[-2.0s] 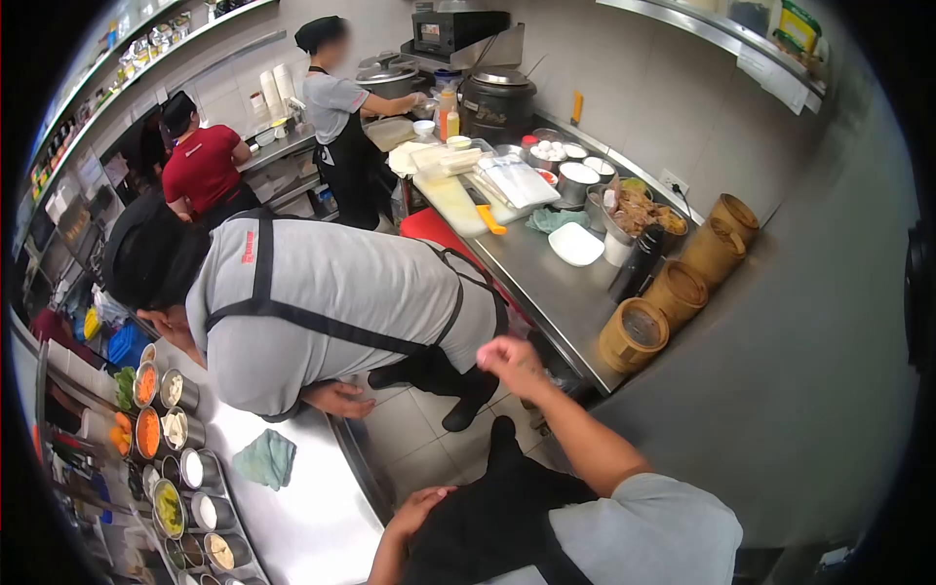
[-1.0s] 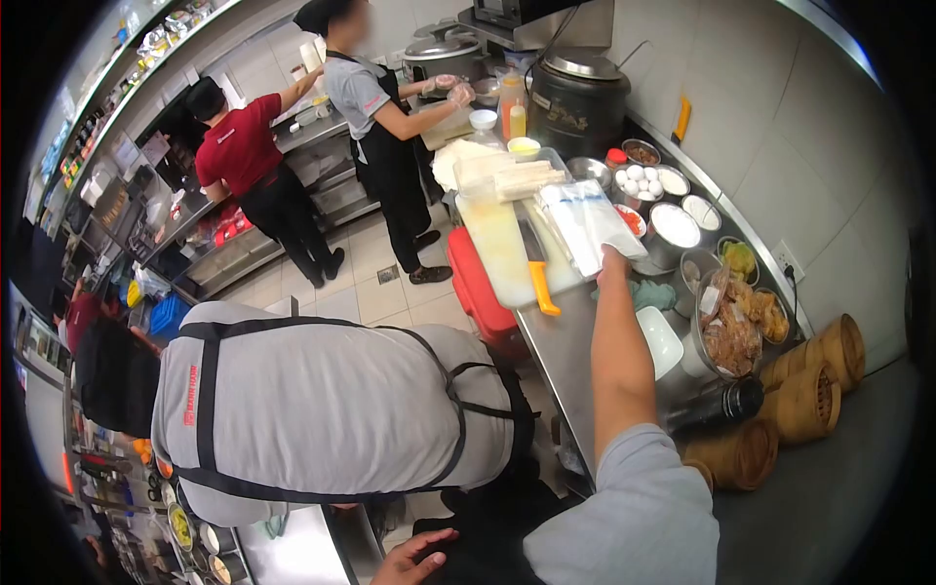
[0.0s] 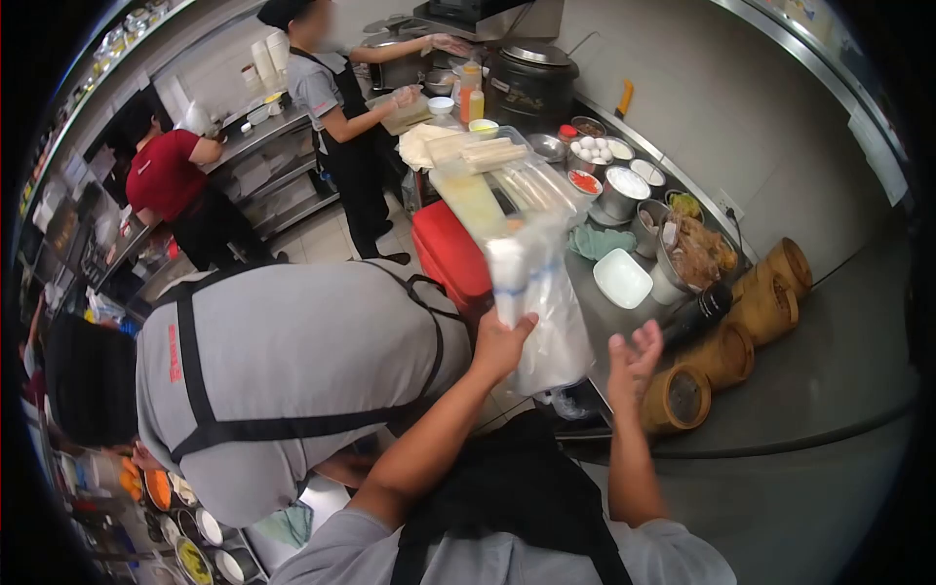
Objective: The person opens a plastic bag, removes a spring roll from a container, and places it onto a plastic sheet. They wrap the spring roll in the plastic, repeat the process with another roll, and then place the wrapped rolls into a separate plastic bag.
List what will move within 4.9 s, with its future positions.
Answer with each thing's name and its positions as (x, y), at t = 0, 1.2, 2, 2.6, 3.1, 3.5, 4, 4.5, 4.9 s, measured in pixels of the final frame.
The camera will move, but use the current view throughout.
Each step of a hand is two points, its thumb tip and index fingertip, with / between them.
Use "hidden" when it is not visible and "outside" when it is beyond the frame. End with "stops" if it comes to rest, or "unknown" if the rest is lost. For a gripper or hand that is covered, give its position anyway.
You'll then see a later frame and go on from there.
pack of clear plastic bags with blue print: (529, 300) (581, 219) (515, 151) (491, 118) (492, 127) (444, 93) (433, 87) (466, 104) (490, 123)
left hand: (534, 311)/(528, 299) (559, 295)/(550, 284) (517, 206)/(517, 201) (493, 168)/(498, 162) (481, 171)/(475, 167) (442, 127)/(440, 131) (445, 109)/(438, 119) (473, 137)/(488, 142) (489, 146)/(501, 150)
right hand: (613, 334)/(637, 320) (609, 254)/(596, 238) (556, 191)/(553, 191) (533, 159)/(523, 154) (515, 171)/(512, 164) (475, 127)/(480, 122) (440, 113)/(451, 109) (510, 114)/(517, 112) (527, 138)/(538, 138)

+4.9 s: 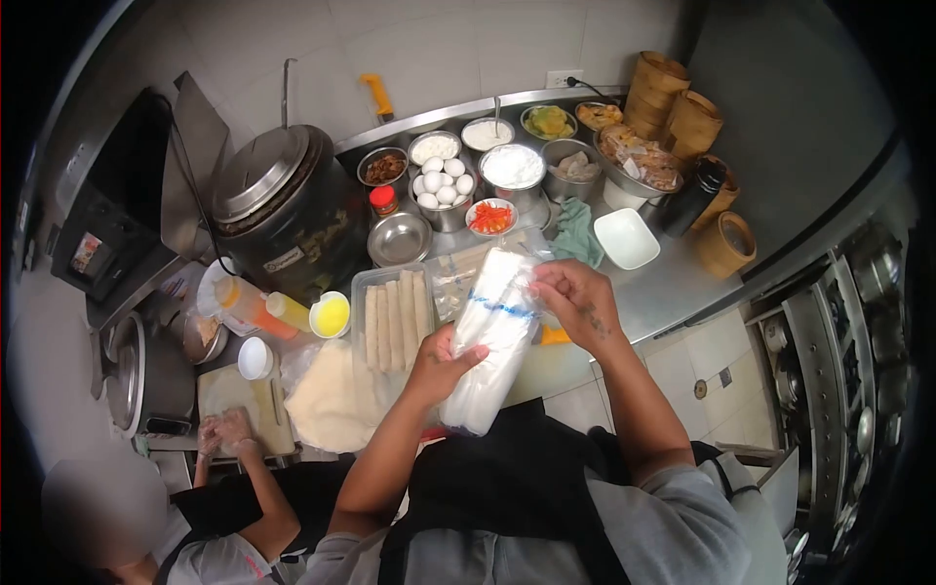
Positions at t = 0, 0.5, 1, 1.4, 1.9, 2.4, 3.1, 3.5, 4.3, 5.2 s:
pack of clear plastic bags with blue print: (491, 339) (494, 318) (483, 361) (464, 342) (561, 256) (594, 229) (574, 243) stops
single clear plastic bag: hidden (508, 278) (534, 264) (686, 257) (675, 391) (674, 350) (491, 335) (421, 363) (394, 360) (475, 350)
knife with orange handle: (546, 335) (546, 335) (546, 335) (546, 335) (546, 335) (546, 335) (546, 335) (544, 337) (697, 305) (669, 289)
left hand: (485, 346)/(482, 327) (487, 331)/(479, 317) (485, 360)/(477, 346) (461, 350)/(457, 335) (558, 254)/(551, 247) (589, 226)/(581, 226) (469, 280)/(470, 276) (378, 322)/(373, 303) (350, 341)/(350, 322) (446, 321)/(456, 321)
right hand: (534, 285)/(537, 267) (533, 264)/(533, 259) (583, 165)/(593, 162) (821, 206)/(806, 191) (757, 298)/(743, 304) (715, 272)/(710, 273) (567, 311)/(574, 291) (571, 349)/(571, 329) (689, 329)/(701, 326) (612, 270)/(609, 260)

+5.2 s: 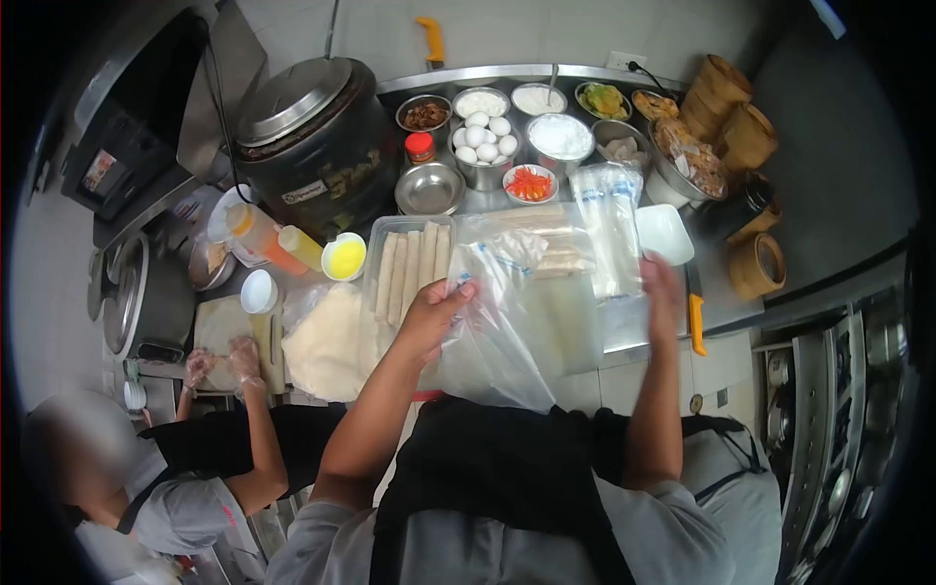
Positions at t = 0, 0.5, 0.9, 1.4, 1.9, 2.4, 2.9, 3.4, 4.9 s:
single clear plastic bag: (494, 319) (511, 297) (521, 341) (552, 280) (530, 299) (533, 292) (506, 289) (523, 302) (520, 305)
left hand: (469, 282)/(480, 284) (431, 290)/(429, 279) (415, 302)/(407, 274) (508, 162)/(521, 137) (495, 385)/(482, 363) (497, 322)/(455, 303) (444, 232)/(443, 222) (537, 319)/(536, 282) (405, 266)/(396, 265)
right hand: (650, 264)/(647, 253) (601, 223)/(599, 235) (613, 346)/(611, 352) (613, 364)/(617, 360) (595, 360)/(597, 357) (609, 348)/(637, 326) (585, 318)/(592, 314) (579, 333)/(586, 333) (555, 344)/(563, 330)

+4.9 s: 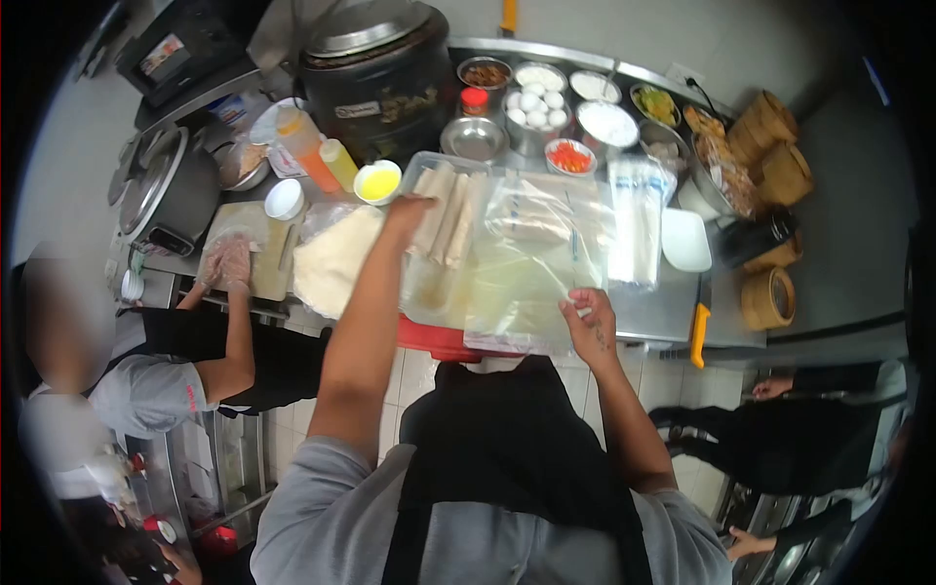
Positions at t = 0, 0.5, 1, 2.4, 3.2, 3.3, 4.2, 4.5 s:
pale spring roll: (431, 209) (550, 317) (548, 325) (541, 309) stops
left hand: (435, 199)/(426, 199) (531, 323)/(539, 307) (513, 327)/(524, 309) (500, 290)/(499, 280) (515, 318)/(524, 298) (513, 320)/(519, 302) stops
right hand: (562, 303)/(573, 292) (571, 333)/(573, 310) (606, 341)/(610, 312) (587, 298)/(589, 298) (557, 325)/(557, 305) (563, 323)/(563, 305) stops

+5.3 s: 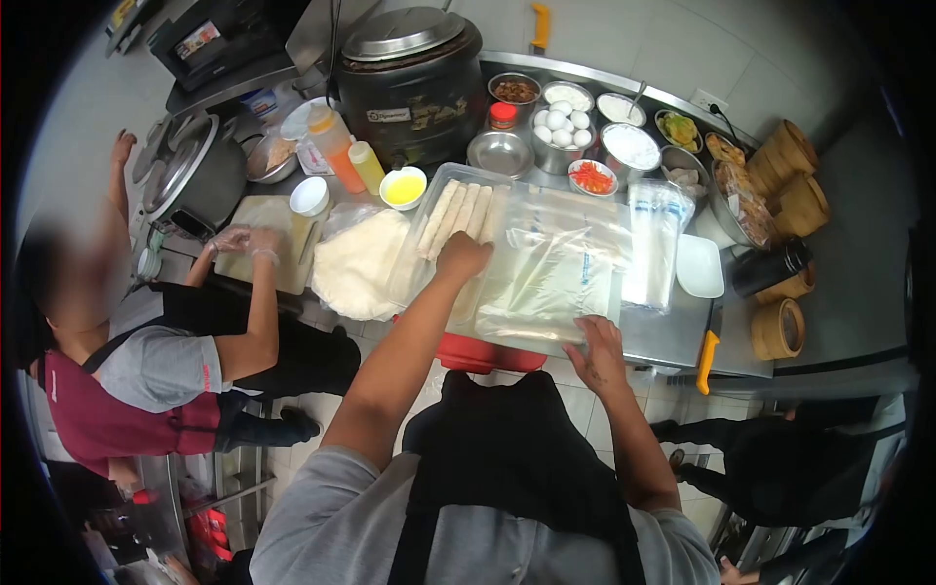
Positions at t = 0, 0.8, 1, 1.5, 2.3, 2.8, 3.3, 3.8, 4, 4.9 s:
single clear plastic bag: (553, 271) (553, 274) (551, 273) (549, 271) (559, 267) (557, 265) (555, 266) (565, 253) (564, 253) (555, 262)
pale spring roll: (461, 219) (462, 220) (458, 233) (440, 246) (447, 255) (447, 255) (447, 255) (439, 259) (436, 260) (541, 305)
left hand: (491, 244)/(470, 246) (463, 228)/(462, 232) (443, 238)/(448, 237) (439, 249)/(435, 250) (530, 303)/(533, 281) (530, 330)/(539, 313) (518, 328)/(524, 312) (513, 322)/(517, 314) (511, 321)/(516, 316) (516, 328)/(512, 311)
right hand: (569, 346)/(579, 318) (554, 345)/(562, 320) (550, 344)/(561, 317) (547, 328)/(551, 310) (555, 310)/(557, 308) (559, 329)/(559, 313) (570, 325)/(573, 306) (454, 252)/(434, 245) (456, 253)/(436, 248) (560, 309)/(558, 296)

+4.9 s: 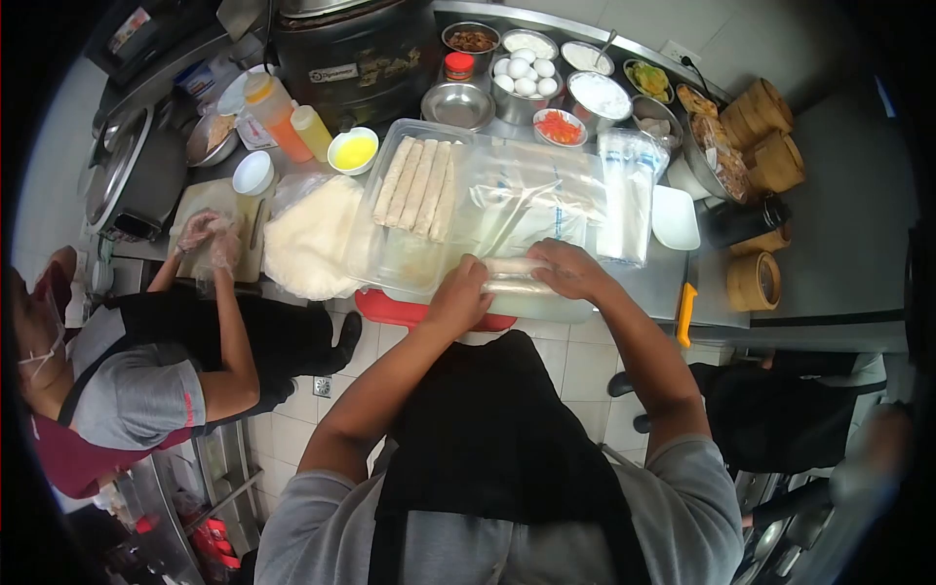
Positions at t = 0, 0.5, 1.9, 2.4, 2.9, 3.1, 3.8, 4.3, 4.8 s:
single clear plastic bag: (526, 219) (528, 221) (529, 219) (529, 220) (527, 219) (531, 220) (531, 231) (532, 238) (529, 239)
pale spring roll: (512, 285) (512, 284) (521, 285) (523, 286) (528, 286) (525, 290) (526, 306) (529, 311) (532, 311)
pale spring roll: (515, 266) (510, 264) (522, 270) (525, 271) (528, 273) (526, 276) (526, 291) (530, 297) (533, 295)
left hand: (490, 292)/(484, 275) (489, 290)/(478, 253) (486, 292)/(493, 259) (483, 290)/(490, 254) (491, 291)/(502, 261) (493, 288)/(502, 264) (501, 306)/(507, 284) (500, 318)/(506, 290) (499, 317)/(507, 287)
right hand: (535, 270)/(532, 256) (525, 267)/(522, 254) (557, 275)/(551, 260) (560, 277)/(554, 261) (556, 297)/(549, 268) (556, 296)/(547, 269) (548, 312)/(543, 283) (551, 322)/(547, 286) (586, 223)/(589, 226)

